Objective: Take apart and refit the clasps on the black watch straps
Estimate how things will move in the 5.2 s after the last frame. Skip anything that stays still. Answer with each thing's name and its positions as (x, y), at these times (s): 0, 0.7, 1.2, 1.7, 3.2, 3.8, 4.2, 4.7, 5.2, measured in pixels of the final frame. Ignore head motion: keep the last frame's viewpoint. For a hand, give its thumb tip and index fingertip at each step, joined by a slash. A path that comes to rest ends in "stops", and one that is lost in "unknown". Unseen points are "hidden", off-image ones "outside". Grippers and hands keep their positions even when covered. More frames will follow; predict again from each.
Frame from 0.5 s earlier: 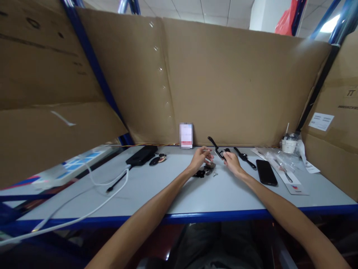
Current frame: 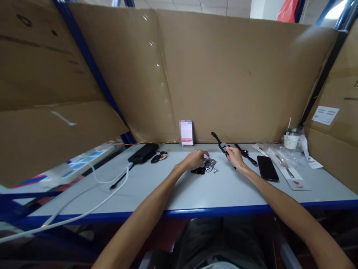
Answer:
black watch strap: (223, 148) (222, 149) (222, 149) (220, 150) (216, 154) (216, 153) (220, 150) (224, 147) (224, 146)
small black watch insert: (201, 170) (200, 167) (204, 152) (210, 152) (216, 153) (216, 153) hidden hidden hidden
left hand: (203, 159)/(208, 157) (201, 172)/(199, 169) (211, 154)/(206, 155) (215, 154)/(210, 155) (218, 147)/(215, 155) (217, 148)/(215, 155) (200, 160)/(198, 160) (196, 174)/(192, 172) (196, 166)/(194, 165)
right hand: (226, 146)/(226, 155) (225, 148)/(225, 157) (225, 147)/(225, 156) (223, 148)/(224, 157) (216, 153)/(221, 159) (216, 151)/(220, 160) unknown

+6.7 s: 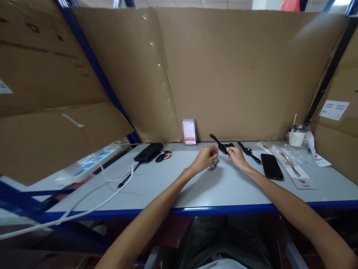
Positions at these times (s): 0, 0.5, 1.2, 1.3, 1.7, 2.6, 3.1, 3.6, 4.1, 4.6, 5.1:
black watch strap: (223, 149) (219, 156) (220, 157) stops
right hand: (227, 148)/(226, 156) (221, 154)/(223, 161) (221, 156)/(221, 163) stops

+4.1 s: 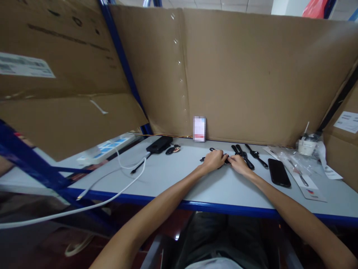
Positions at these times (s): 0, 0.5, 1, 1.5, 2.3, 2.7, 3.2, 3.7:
left hand: (227, 155)/(222, 160) (225, 157)/(223, 155) (222, 159)/(222, 159) (225, 154)/(222, 157) (225, 156)/(228, 155) stops

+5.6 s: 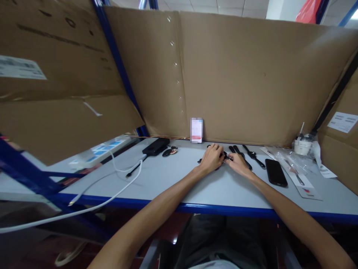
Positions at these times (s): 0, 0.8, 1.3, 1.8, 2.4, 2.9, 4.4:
left hand: (223, 155)/(223, 155) (220, 156)/(226, 157) (221, 156)/(228, 155) (224, 153)/(223, 154) (223, 155)/(224, 154) (223, 155)/(224, 156) (217, 148)/(221, 150)
right hand: (225, 160)/(226, 162) (227, 159)/(228, 162) (227, 158)/(228, 161) (227, 158)/(228, 161) (226, 158)/(226, 161) (228, 157)/(228, 162) (229, 153)/(233, 159)

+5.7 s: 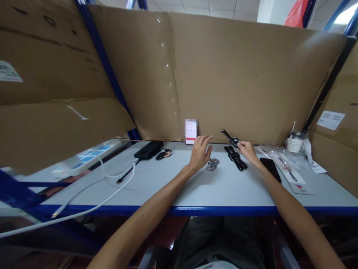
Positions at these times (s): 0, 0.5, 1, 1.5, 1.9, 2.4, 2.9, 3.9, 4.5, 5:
black watch strap: (234, 141) (242, 153) (239, 155) stops
small black clasp piece: hidden hidden (198, 162) (198, 156) (202, 162) (209, 164) hidden hidden hidden hidden
left hand: (211, 146)/(215, 138) (207, 148)/(211, 146) (197, 159)/(196, 158) (198, 160)/(197, 161) (201, 157)/(201, 157) (213, 170)/(207, 168) (208, 166)/(210, 165) (214, 163)/(210, 164) (220, 159)/(213, 162) (218, 160)/(213, 162)
right hand: (236, 145)/(238, 151) (243, 157)/(244, 159) (244, 158)/(245, 157) (241, 163)/(242, 165) (241, 163)/(240, 162) (238, 162)/(239, 161) (242, 161)/(241, 161) stops

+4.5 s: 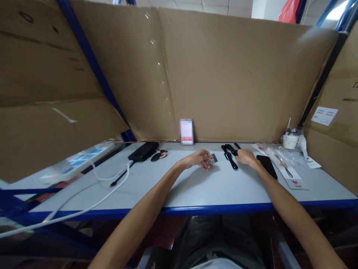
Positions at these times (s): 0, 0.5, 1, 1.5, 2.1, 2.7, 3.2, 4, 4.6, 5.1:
black watch strap: (234, 152) (234, 152) (234, 153) (233, 144) (222, 145) (222, 145) (222, 145) (221, 146) (217, 149) (215, 154)
silver metal clasp plate: (213, 158) (211, 159) (210, 159) (210, 155) (210, 153) (215, 150) (212, 151) (213, 151) (216, 150) (216, 154)
small silver screws: hidden hidden (214, 172) (213, 181) stops
left hand: (216, 157)/(209, 161) (214, 159)/(209, 161) (214, 157)/(209, 159) (214, 154)/(208, 154) (215, 148)/(211, 152) (217, 151)/(213, 155) (215, 149)/(211, 147) (215, 151)/(210, 150) (218, 151)/(215, 153) (218, 149)/(211, 158)
right hand: (238, 158)/(238, 159) (239, 158)/(238, 159) (238, 157)/(238, 159) (234, 147)/(236, 152) (222, 146)/(224, 153) (222, 145)/(224, 152) (222, 145)/(222, 152) (221, 145)/(223, 153) (219, 147)/(222, 157) (218, 151)/(221, 161)

